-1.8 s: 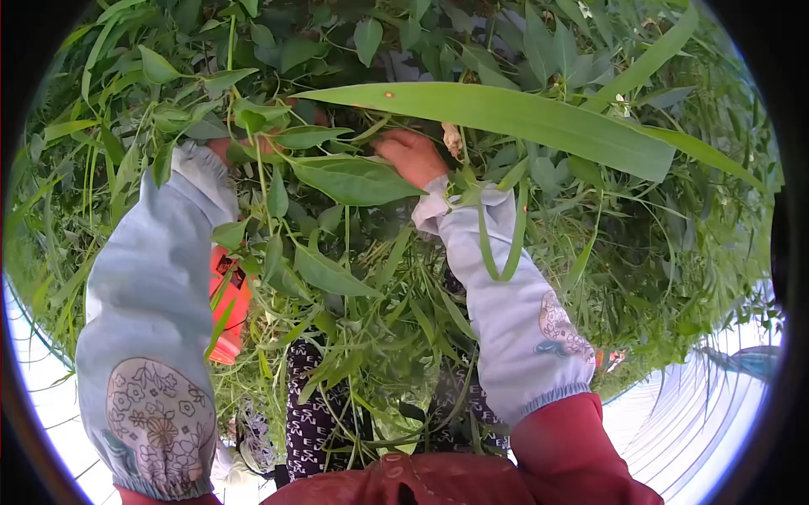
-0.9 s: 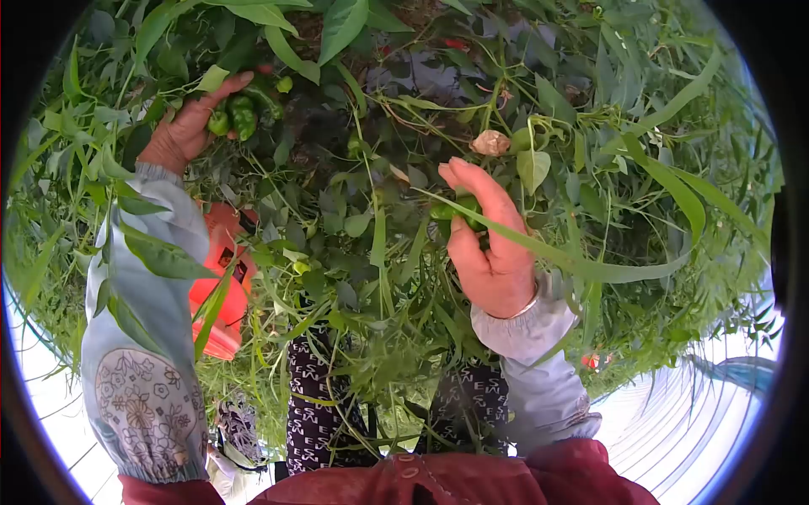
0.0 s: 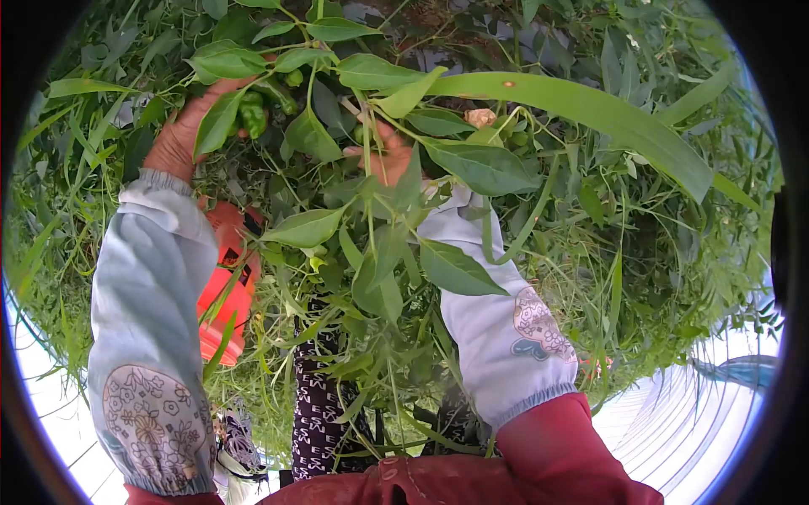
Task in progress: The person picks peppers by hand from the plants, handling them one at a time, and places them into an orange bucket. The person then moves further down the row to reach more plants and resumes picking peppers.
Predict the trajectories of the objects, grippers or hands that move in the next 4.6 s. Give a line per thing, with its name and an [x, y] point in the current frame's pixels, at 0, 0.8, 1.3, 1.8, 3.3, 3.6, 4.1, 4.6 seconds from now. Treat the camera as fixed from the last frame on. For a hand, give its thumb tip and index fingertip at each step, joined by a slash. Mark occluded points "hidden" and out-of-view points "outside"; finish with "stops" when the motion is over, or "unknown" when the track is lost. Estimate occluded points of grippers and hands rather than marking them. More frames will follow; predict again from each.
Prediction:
bunch of plump green peppers: [254, 114] [283, 90] hidden hidden hidden hidden hidden hidden
green pepper: hidden [475, 255] [393, 307] [359, 364] hidden hidden hidden hidden
left hand: [238, 74]/[263, 68] [284, 55]/[308, 54] [356, 329]/[388, 273] [338, 409]/[339, 381] [290, 328]/[289, 306] [485, 194]/[482, 176] [480, 141]/[489, 121] [653, 84]/[661, 56]
right hand: [358, 156]/[363, 120] [462, 234]/[464, 218] [384, 326]/[380, 308] [358, 377]/[361, 346] [523, 167]/[515, 132] [578, 200]/[565, 164] [596, 193]/[581, 162] [537, 230]/[526, 205]

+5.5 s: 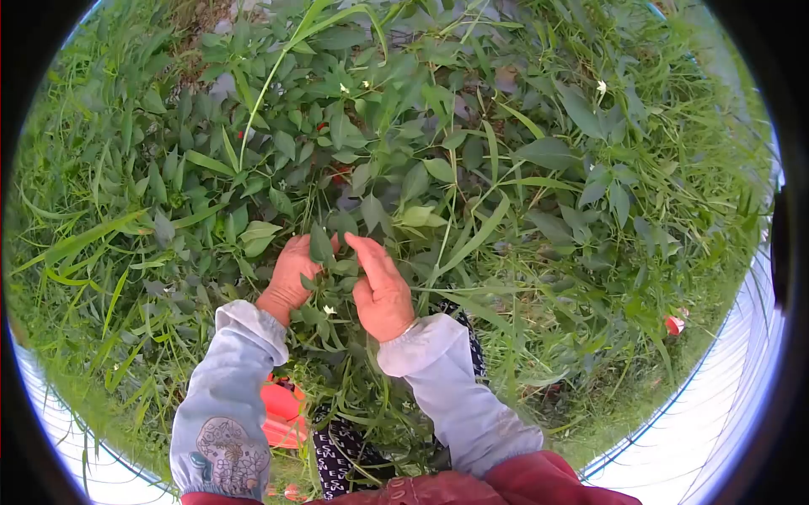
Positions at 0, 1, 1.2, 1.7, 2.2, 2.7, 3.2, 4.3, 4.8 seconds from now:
small red pepper: [339, 177] [339, 177] [339, 177] [339, 177] [339, 177] [339, 177] hidden [314, 133] [328, 187]
left hand: [326, 261]/[340, 231] [308, 177]/[316, 156] [310, 159]/[309, 148] [306, 134]/[305, 125] [277, 107]/[262, 123] [257, 94]/[238, 104] [261, 112]/[260, 116] [321, 140]/[319, 115] [335, 188]/[345, 134]
right hand: [363, 281]/[356, 240] [348, 285]/[343, 278] [346, 279]/[348, 278] [351, 247]/[342, 223] [346, 250]/[337, 229] [339, 253]/[335, 232] [336, 252]/[332, 234] [339, 250]/[337, 227] [356, 218]/[378, 169]

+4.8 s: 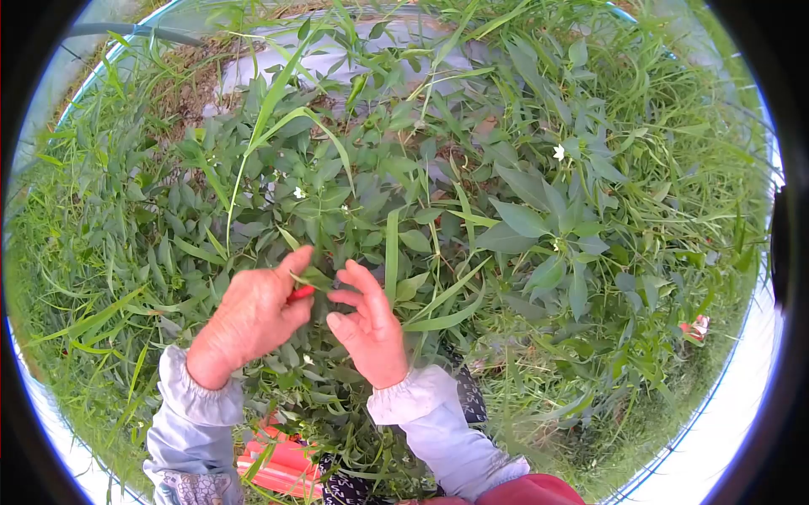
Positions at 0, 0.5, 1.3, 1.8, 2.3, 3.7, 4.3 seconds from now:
small red pepper: [302, 293] [340, 324] [347, 294] [352, 273] hidden [370, 233] hidden
bunch of slender green peppers: hidden hidden hidden hidden hidden [381, 207] [356, 276]
left hand: [304, 300]/[307, 250] [343, 333]/[344, 290] [360, 327]/[397, 277] [347, 294]/[348, 261] [395, 280]/[395, 266] [389, 229]/[388, 220] [332, 295]/[347, 239]
right hand: [327, 321]/[344, 273] [342, 303]/[335, 301] [378, 283]/[363, 288] [336, 315]/[324, 312] [310, 356]/[311, 349] [412, 264]/[417, 242] [356, 280]/[363, 248]

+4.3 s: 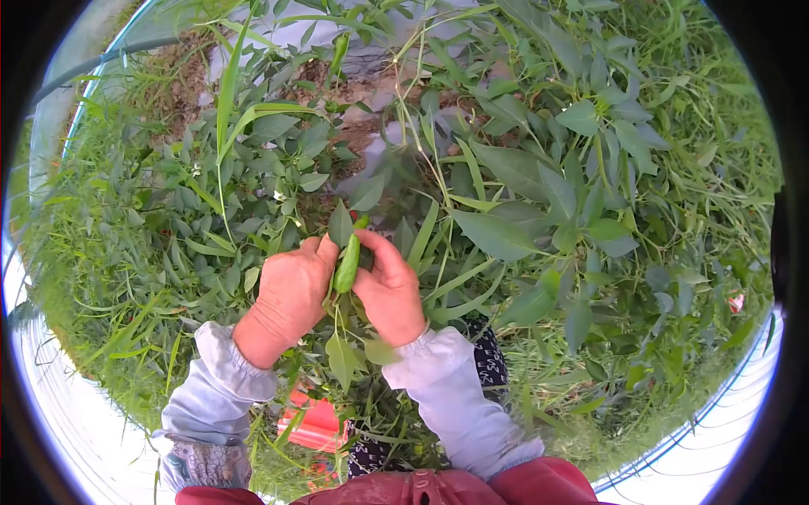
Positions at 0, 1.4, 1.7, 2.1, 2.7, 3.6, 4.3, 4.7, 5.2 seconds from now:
small red pepper: hidden [337, 170] [341, 134] hidden hidden hidden hidden hidden hidden
bunch of slender green peppers: [348, 263] [337, 122] [346, 124] [342, 166] [337, 231] [300, 256] [289, 291] [279, 387] hidden
left hand: [328, 282]/[335, 224] [359, 131]/[355, 132] [354, 110]/[345, 118] [335, 215]/[336, 193] [331, 238]/[330, 219] [312, 267]/[304, 252] [306, 300]/[300, 278] [288, 395]/[278, 377] [320, 454]/[313, 448]
right hand: [347, 268]/[352, 233] [355, 290]/[346, 247] [356, 289]/[347, 247] [375, 252]/[379, 222] [351, 266]/[360, 219] [334, 313]/[312, 289] [333, 316]/[319, 291] [320, 309]/[319, 297] [313, 309]/[315, 297]

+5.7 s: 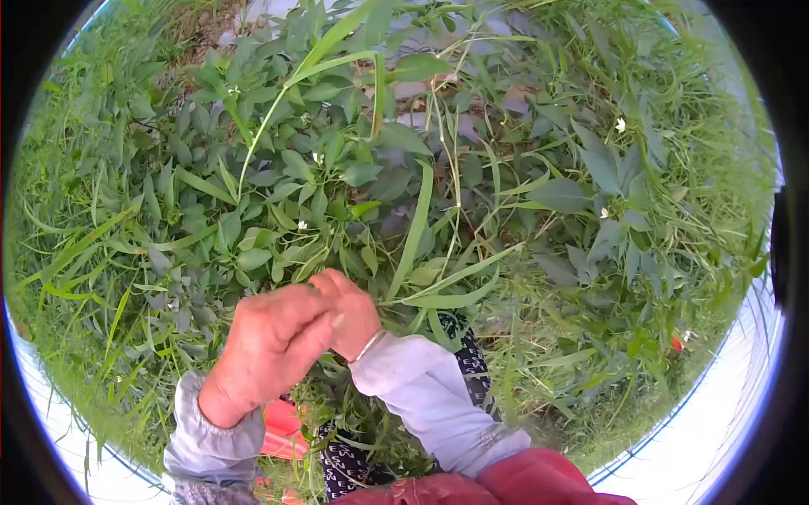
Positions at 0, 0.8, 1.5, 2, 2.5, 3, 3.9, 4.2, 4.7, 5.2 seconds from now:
bunch of light green peppers: hidden [389, 173] [353, 116] [326, 238] [339, 283] [348, 198] [366, 90] hidden hidden hidden
left hand: [340, 328]/[334, 320] [413, 184]/[410, 163] [370, 130]/[372, 113] [359, 226]/[359, 214] [364, 255]/[364, 246] [371, 146]/[371, 136] [387, 109]/[371, 107] [364, 108]/[358, 103] [341, 134]/[337, 125] [371, 135]/[374, 125]
right hand: [323, 302]/[318, 283] [323, 299]/[320, 289] [325, 292]/[320, 270] [350, 261]/[365, 226] [335, 274]/[329, 236] [326, 290]/[319, 260] [328, 297]/[322, 279] [329, 311]/[324, 282] [329, 311]/[321, 285] [329, 306]/[320, 276]

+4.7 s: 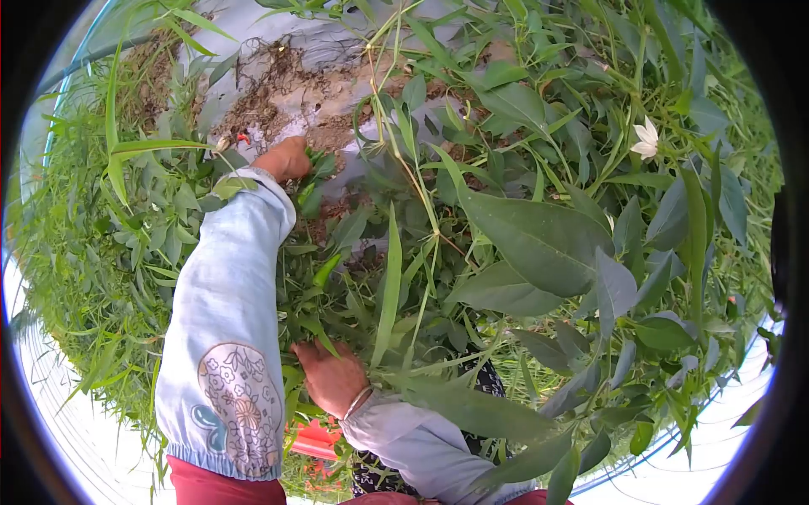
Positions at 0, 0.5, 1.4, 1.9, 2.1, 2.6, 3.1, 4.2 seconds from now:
bunch of light green peppers: hidden hidden [207, 285] [225, 446] [266, 461] hidden hidden hidden
left hand: [304, 163]/[301, 152] [311, 176]/[315, 159] [200, 266]/[223, 252] [223, 445]/[233, 437] [269, 458]/[274, 456] [305, 462]/[303, 457] [131, 155]/[134, 145] [298, 395]/[283, 336]
right hand: [310, 371]/[298, 348] [305, 369]/[290, 343] [282, 369]/[272, 324] [264, 359]/[266, 328] [269, 350]/[272, 319] [285, 358]/[269, 327] [296, 367]/[281, 329] [277, 366]/[281, 329]

